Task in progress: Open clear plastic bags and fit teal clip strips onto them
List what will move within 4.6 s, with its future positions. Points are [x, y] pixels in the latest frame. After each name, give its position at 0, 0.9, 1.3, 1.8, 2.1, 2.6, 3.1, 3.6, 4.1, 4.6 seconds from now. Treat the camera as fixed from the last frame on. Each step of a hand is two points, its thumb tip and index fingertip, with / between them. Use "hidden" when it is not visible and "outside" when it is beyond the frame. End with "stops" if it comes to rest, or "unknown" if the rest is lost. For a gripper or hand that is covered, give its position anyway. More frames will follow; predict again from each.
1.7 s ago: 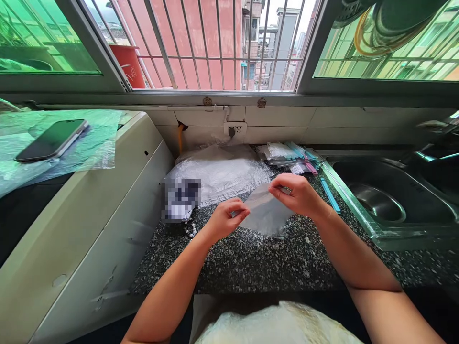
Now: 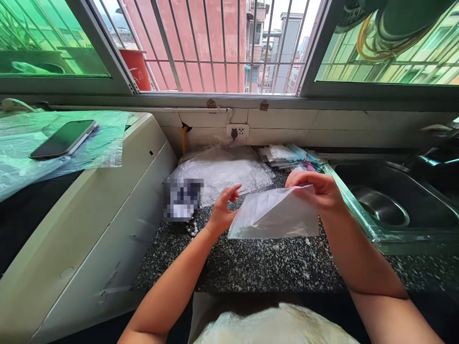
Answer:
clear plastic bag: [275, 214] [245, 212] [255, 205] [276, 210] [266, 212] [267, 209] [255, 223] [262, 209] [257, 214] [258, 214]
left hand: [246, 206]/[244, 187] [228, 195]/[229, 193] [224, 196]/[229, 195] [243, 205]/[246, 195] [252, 212]/[252, 200] [250, 208]/[250, 212] [253, 213]/[252, 217] [249, 207]/[251, 209] stops
right hand: [291, 189]/[292, 193] [279, 188]/[278, 192] [285, 178]/[284, 184] [279, 189]/[276, 195] [276, 193]/[272, 200] [282, 188]/[278, 193] [256, 209]/[257, 207] [270, 195]/[273, 200] [262, 207]/[265, 205] [263, 202]/[268, 208]

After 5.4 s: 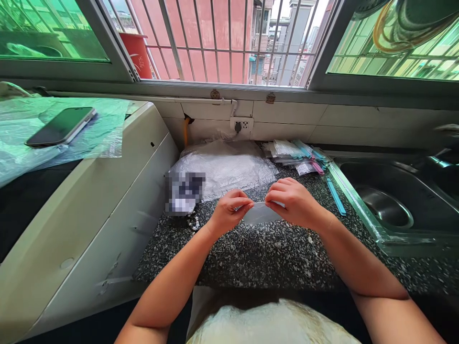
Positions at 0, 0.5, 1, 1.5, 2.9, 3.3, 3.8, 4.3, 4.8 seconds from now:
right hand: [266, 201]/[269, 205] [271, 196]/[274, 202] [265, 201]/[268, 206] [265, 200]/[268, 205] [268, 200]/[273, 199] [274, 194]/[278, 198] [266, 202]/[270, 206] [262, 204]/[268, 202] [263, 198]/[267, 202]

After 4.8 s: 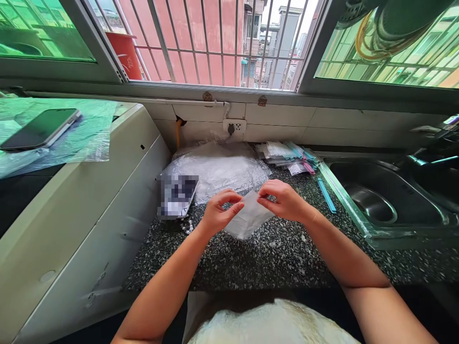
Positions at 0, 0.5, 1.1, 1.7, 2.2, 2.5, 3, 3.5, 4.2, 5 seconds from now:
clear plastic bag: [248, 216] [242, 224] [241, 214] [242, 215] [242, 218] [242, 219] [241, 216] [244, 213] stops
left hand: [245, 204]/[244, 204] [243, 202]/[245, 204] [234, 194]/[233, 199] [238, 199]/[238, 202] [243, 201]/[242, 204] [243, 201]/[242, 204] [238, 199]/[238, 201] [238, 197]/[236, 200] [242, 202]/[241, 205] [241, 200]/[237, 202]
right hand: [257, 199]/[260, 203] [248, 206]/[251, 209] [254, 200]/[256, 205] [252, 200]/[254, 205] [249, 203]/[253, 208] [250, 203]/[252, 208] [252, 204]/[255, 206] [256, 200]/[258, 205] stops

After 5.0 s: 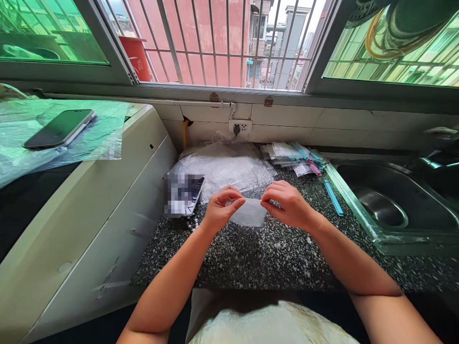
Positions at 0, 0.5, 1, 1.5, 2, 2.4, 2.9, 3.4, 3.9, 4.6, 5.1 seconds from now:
left hand: [247, 200]/[243, 202] [246, 199]/[243, 201] [245, 199]/[243, 200] [243, 197]/[242, 201] [240, 194]/[240, 201] [236, 192]/[238, 194] [245, 199]/[245, 201] [242, 196]/[242, 198] [244, 198]/[244, 202] [246, 203]/[255, 201] [243, 203]/[252, 203]
right hand: [262, 201]/[264, 206] [262, 204]/[267, 204] [262, 203]/[264, 201] [265, 196]/[268, 202] [265, 196]/[269, 201] [266, 195]/[269, 201] [268, 191]/[271, 198] [259, 196]/[263, 204] [262, 191]/[269, 199] [263, 188]/[268, 196] [319, 168]/[317, 171]

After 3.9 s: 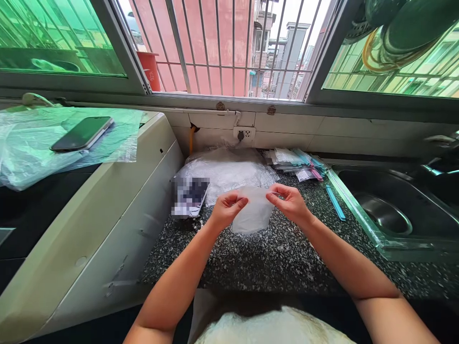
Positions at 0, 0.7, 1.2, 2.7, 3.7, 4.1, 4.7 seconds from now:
clear plastic bag: [252, 210] [256, 209] [252, 213] [251, 215] [250, 217] [250, 220] [252, 224]
teal clip strip: [335, 202] [335, 202] [335, 202] [307, 187] [263, 206] [265, 209] [266, 211]
left hand: [249, 200]/[249, 204] [250, 205]/[259, 203] [247, 205]/[256, 205] [252, 204]/[256, 205] [254, 204]/[251, 208] [251, 196]/[245, 210] [252, 196]/[250, 213]
right hand: [265, 193]/[272, 201] [267, 191]/[272, 198] [320, 172]/[319, 176] [313, 197]/[316, 201] [274, 212]/[276, 212] [273, 213]/[275, 213] [273, 217]/[274, 216]

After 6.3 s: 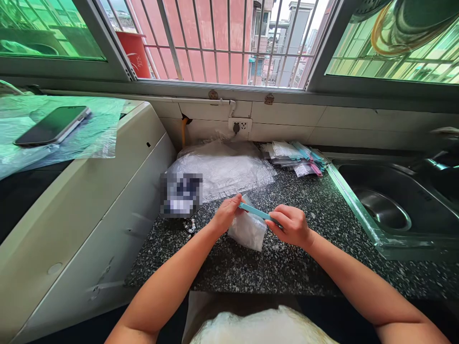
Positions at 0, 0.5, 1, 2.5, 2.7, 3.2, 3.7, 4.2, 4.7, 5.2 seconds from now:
clear plastic bag: [248, 227] [248, 228] [248, 226] [243, 219] [243, 218] [241, 216] [239, 212] stops
teal clip strip: [259, 213] [260, 212] [262, 210] [266, 204] [271, 204] [284, 202] [284, 198] stops
left hand: [243, 193]/[246, 212] [245, 193]/[245, 210] [245, 192]/[245, 209] [237, 187]/[240, 203] [235, 186]/[238, 201] [232, 183]/[235, 200] [227, 181]/[230, 197] stops
right hand: [268, 220]/[269, 220] [270, 219]/[270, 217] [273, 217]/[272, 214] [285, 211]/[286, 207] [287, 209]/[288, 206] [291, 204]/[293, 202] [294, 201]/[295, 198] [296, 197]/[295, 194] stops

